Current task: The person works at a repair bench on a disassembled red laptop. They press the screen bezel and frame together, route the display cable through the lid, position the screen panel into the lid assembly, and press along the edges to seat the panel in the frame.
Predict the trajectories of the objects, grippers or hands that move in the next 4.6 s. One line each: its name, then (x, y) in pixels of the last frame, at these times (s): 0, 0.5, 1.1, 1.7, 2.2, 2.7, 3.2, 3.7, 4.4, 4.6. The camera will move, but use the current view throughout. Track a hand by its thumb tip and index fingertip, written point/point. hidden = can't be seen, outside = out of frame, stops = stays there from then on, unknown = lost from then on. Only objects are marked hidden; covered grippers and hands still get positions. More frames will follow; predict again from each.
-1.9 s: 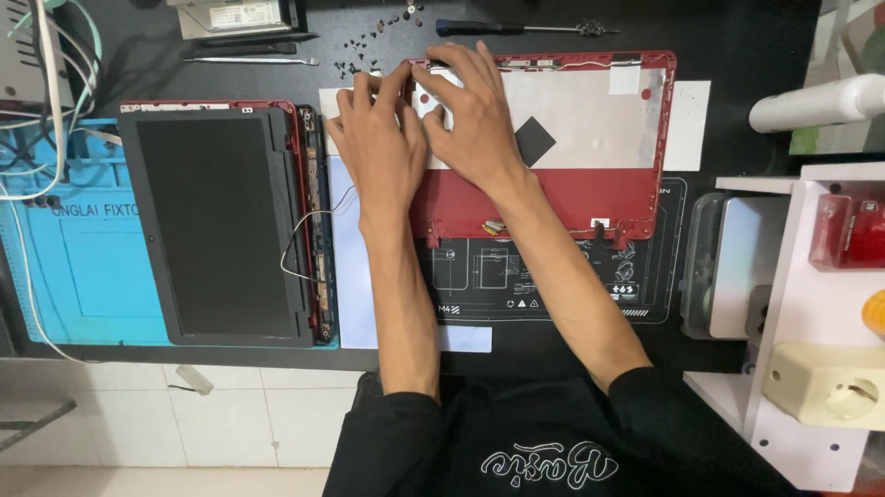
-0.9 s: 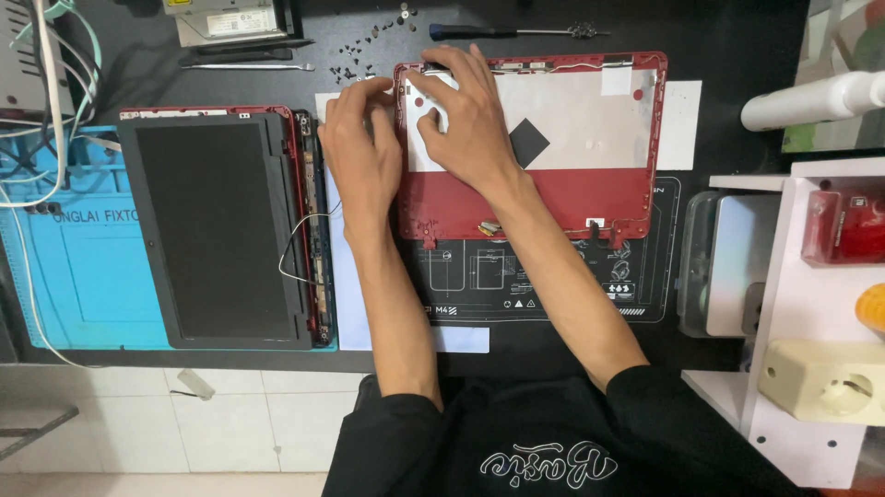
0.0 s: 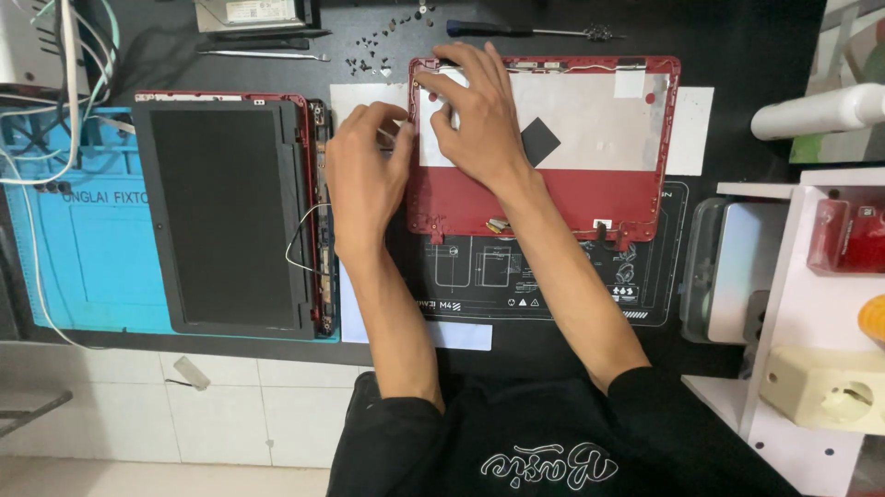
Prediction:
thin black and white antenna cable: (321, 206) (328, 205) (326, 207) (327, 212) (327, 217) (326, 221) (325, 224) (336, 223) (334, 236) (331, 241)
left hand: (410, 130)/(402, 118) (409, 151)/(408, 143) (406, 168)/(402, 165) (399, 181)/(408, 157) (396, 180)/(399, 163) (401, 178)/(396, 180) (392, 172)/(391, 177) (414, 184)/(411, 176) (405, 193)/(407, 184) (407, 193)/(405, 185)
right hand: (445, 107)/(421, 74) (446, 109)/(418, 88) (421, 116)/(420, 91) (419, 138)/(415, 91) (418, 138)/(415, 87) (417, 138)/(416, 86) (415, 144)/(417, 87) (417, 146)/(417, 87) (419, 165)/(415, 87) (419, 165)/(415, 83)

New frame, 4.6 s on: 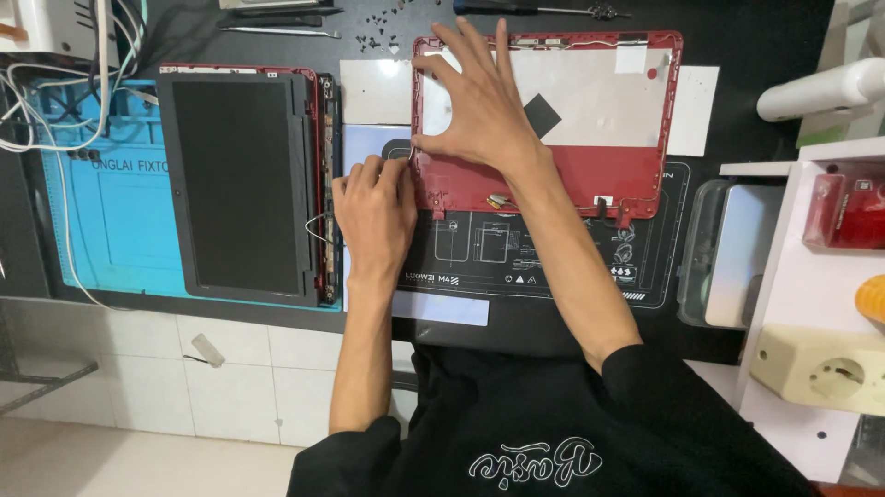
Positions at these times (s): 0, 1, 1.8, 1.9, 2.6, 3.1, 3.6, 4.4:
left hand: (405, 171)/(404, 163) (406, 182)/(408, 166) (404, 207)/(410, 187) (404, 208)/(410, 187) (408, 194)/(405, 189) (406, 198)/(407, 187) (405, 198)/(404, 191) (405, 195)/(403, 194)
right hand: (419, 147)/(417, 65) (422, 155)/(418, 57) (418, 158)/(415, 56) (420, 158)/(416, 55) (419, 179)/(411, 62) (418, 185)/(410, 62) stops

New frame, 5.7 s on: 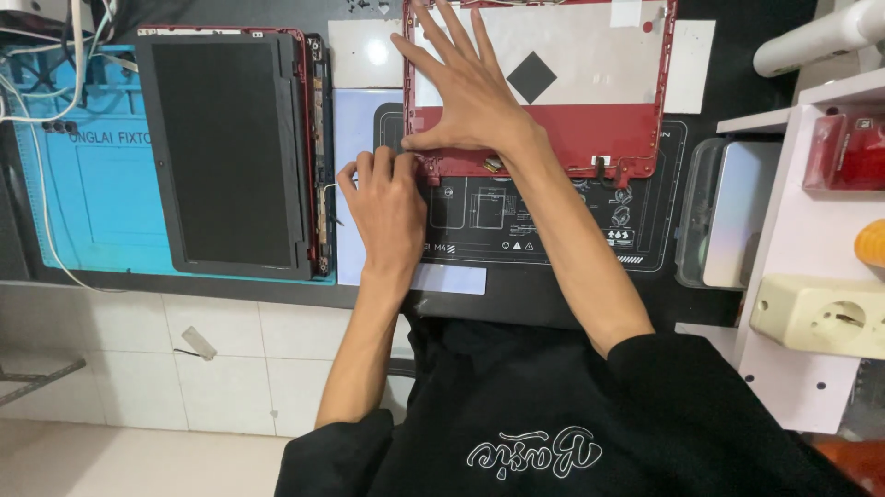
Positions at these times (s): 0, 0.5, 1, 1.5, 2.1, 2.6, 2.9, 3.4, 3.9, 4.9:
thin black and white antenna cable: (330, 185) (330, 183) (335, 190) (334, 191) (374, 183) (369, 179) (404, 191) (451, 143) (447, 129) (445, 120)
left hand: (403, 180)/(407, 159) (404, 182)/(409, 161) (415, 172)/(417, 163) (409, 181)/(404, 170) (343, 197)/(348, 188) (340, 187)/(335, 185) (396, 203)/(391, 201) (396, 179)/(404, 165) (411, 190)/(413, 165) (414, 192)/(418, 166)
right hand: (407, 153)/(392, 35) (410, 148)/(401, 56) (415, 149)/(428, 126) (428, 178)/(419, 173) (427, 177)/(423, 178) (425, 179)/(421, 178) (425, 186)/(423, 175) (427, 169)/(429, 164) (435, 157)/(429, 152) (433, 157)/(431, 145)

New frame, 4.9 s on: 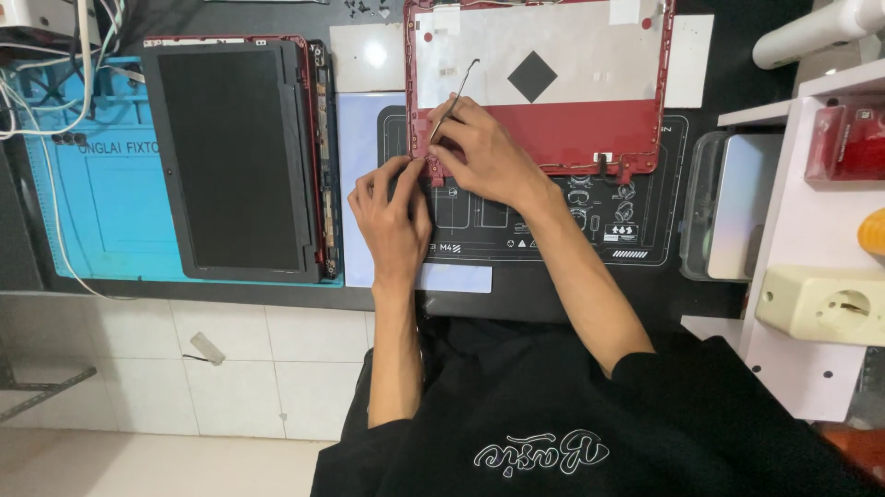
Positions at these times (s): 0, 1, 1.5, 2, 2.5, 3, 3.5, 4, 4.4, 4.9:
left hand: (416, 187)/(420, 161) (420, 187)/(423, 156) (423, 185)/(418, 157) (421, 186)/(424, 155) (408, 187)/(414, 158) (414, 191)/(420, 161) (415, 188)/(419, 154) (400, 176)/(414, 153) (399, 174)/(417, 148) (416, 182)/(422, 156)
right hand: (434, 152)/(432, 140) (439, 147)/(442, 145) (442, 151)/(446, 145) (439, 156)/(444, 154) stops

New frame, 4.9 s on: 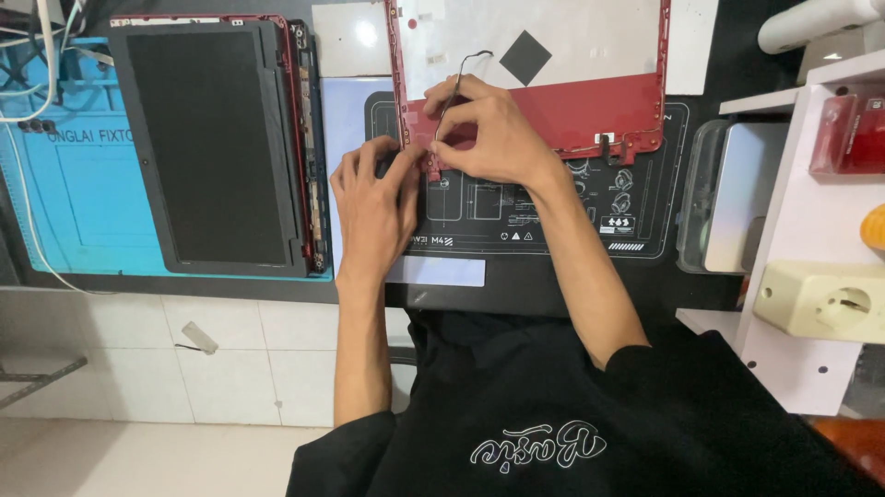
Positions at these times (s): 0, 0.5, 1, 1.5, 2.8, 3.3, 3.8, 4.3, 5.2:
thin black and white antenna cable: (449, 99) (447, 96) (446, 96) (442, 96) (456, 116) (481, 160) (485, 178) (486, 174) (481, 195)
left hand: (413, 173)/(418, 146) (401, 187)/(421, 149) (399, 188)/(419, 148) (403, 189)/(421, 148) (403, 199)/(425, 148) (403, 198)/(422, 148) (404, 197)/(429, 149) (403, 200)/(429, 152) (395, 204)/(438, 152)
right hand: (439, 147)/(441, 144) (437, 139)/(440, 134) (444, 140)/(448, 141) (444, 139)/(448, 138) (451, 154)/(456, 150) (454, 174)/(453, 170) (446, 180)/(443, 174) (448, 177)/(443, 170) (457, 202)/(467, 188)

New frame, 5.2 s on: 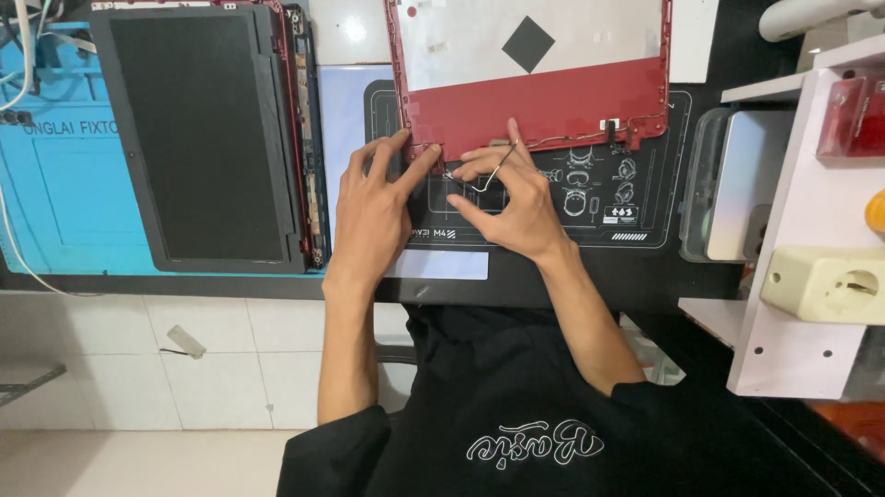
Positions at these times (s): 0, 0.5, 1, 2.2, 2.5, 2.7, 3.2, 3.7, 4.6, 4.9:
thin black and white antenna cable: (480, 189) (486, 189) (472, 203) (482, 201) (482, 198) (477, 204) (478, 200) (478, 205) (466, 214) (468, 218)
right hand: (456, 196)/(466, 182) (461, 188)/(459, 179) (450, 201)/(447, 192) (449, 191)/(453, 174) (446, 181)/(447, 159) (448, 182)/(439, 171) (452, 184)/(440, 176) stops

